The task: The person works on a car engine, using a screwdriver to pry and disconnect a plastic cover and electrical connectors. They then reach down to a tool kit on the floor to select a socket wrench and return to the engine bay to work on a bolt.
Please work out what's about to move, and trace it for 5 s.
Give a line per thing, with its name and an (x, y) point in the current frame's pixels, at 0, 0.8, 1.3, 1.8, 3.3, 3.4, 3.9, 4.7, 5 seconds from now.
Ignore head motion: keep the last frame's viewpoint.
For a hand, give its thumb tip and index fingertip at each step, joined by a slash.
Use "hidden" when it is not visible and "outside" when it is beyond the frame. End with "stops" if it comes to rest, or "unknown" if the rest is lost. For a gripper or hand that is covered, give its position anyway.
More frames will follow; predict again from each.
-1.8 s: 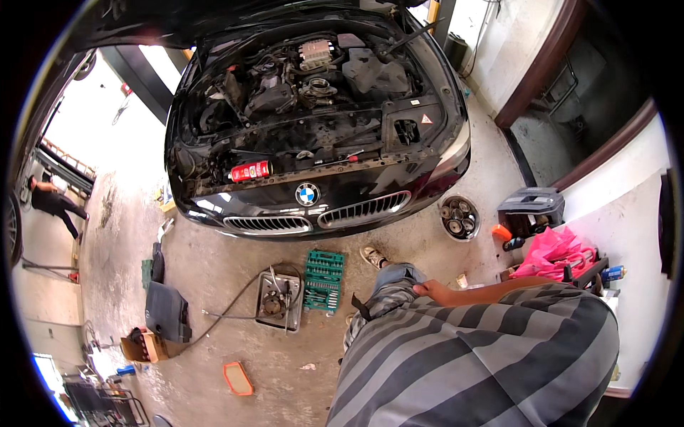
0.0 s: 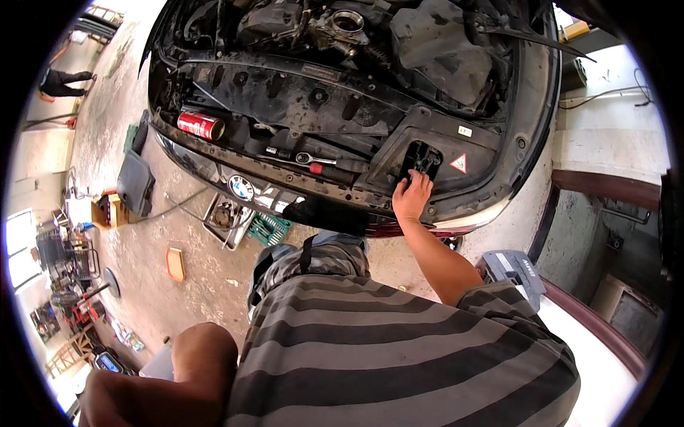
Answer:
chrome ratchet wrench with black handle: hidden hidden hidden (238, 231) (260, 227) (261, 226) (262, 241) (277, 245) (263, 238)
right hand: (407, 180)/(412, 172) (411, 178)/(415, 171) (305, 211)/(308, 200) (256, 254)/(256, 248) (270, 231)/(273, 228) (269, 232)/(272, 228) (266, 250)/(268, 247) (281, 257)/(281, 252) (270, 245)/(271, 247)

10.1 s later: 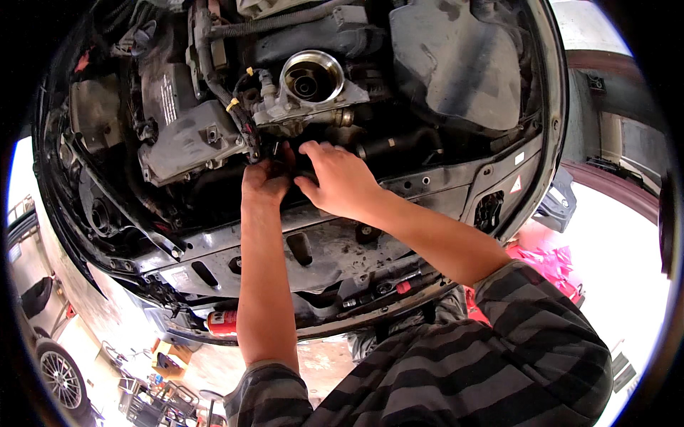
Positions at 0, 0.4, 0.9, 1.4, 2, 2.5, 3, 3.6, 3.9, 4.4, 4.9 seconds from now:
chrome ratchet wrench with black handle: (293, 162) (297, 161) (302, 159) (283, 158) (392, 235) (435, 279) (440, 289) (437, 286) (433, 285) (438, 290) (438, 290)
small chrome socket: hidden hidden (279, 144) (308, 169) (358, 214) (404, 268) (412, 284) hidden hidden hidden hidden
left hand: (264, 153)/(272, 140) (259, 148)/(270, 136) (271, 145)/(278, 140) (267, 143)/(275, 138) (263, 140)/(269, 138) (257, 138)/(261, 139) (249, 135)/(254, 136) (247, 135)/(255, 135) (250, 130)/(258, 132) (254, 135)/(262, 131) (245, 146)/(254, 145)
right hand: (300, 180)/(303, 165) (271, 182)/(272, 169) (333, 167)/(340, 162) (306, 180)/(306, 171) (422, 244)/(411, 232) (453, 285)/(445, 275) (456, 292)/(448, 284) (455, 286)/(448, 274) (455, 286)/(448, 273) (486, 194)/(489, 183) (475, 149)/(476, 138)

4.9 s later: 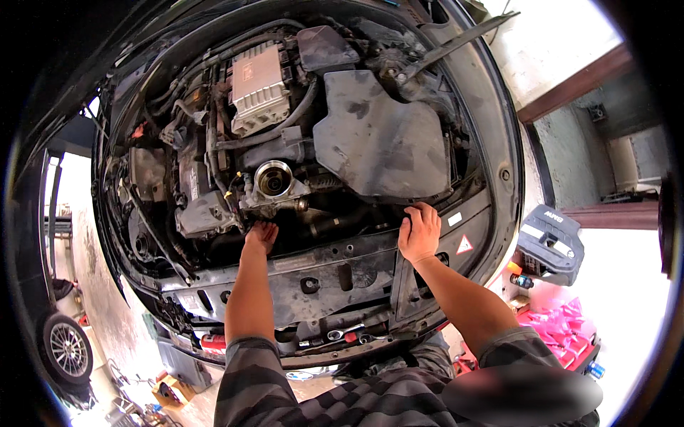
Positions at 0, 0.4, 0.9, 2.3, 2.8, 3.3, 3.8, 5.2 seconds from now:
left hand: (256, 220)/(263, 220) (265, 221)/(271, 219) (271, 216)/(276, 214) (266, 220)/(272, 217) (261, 224)/(268, 221) stops

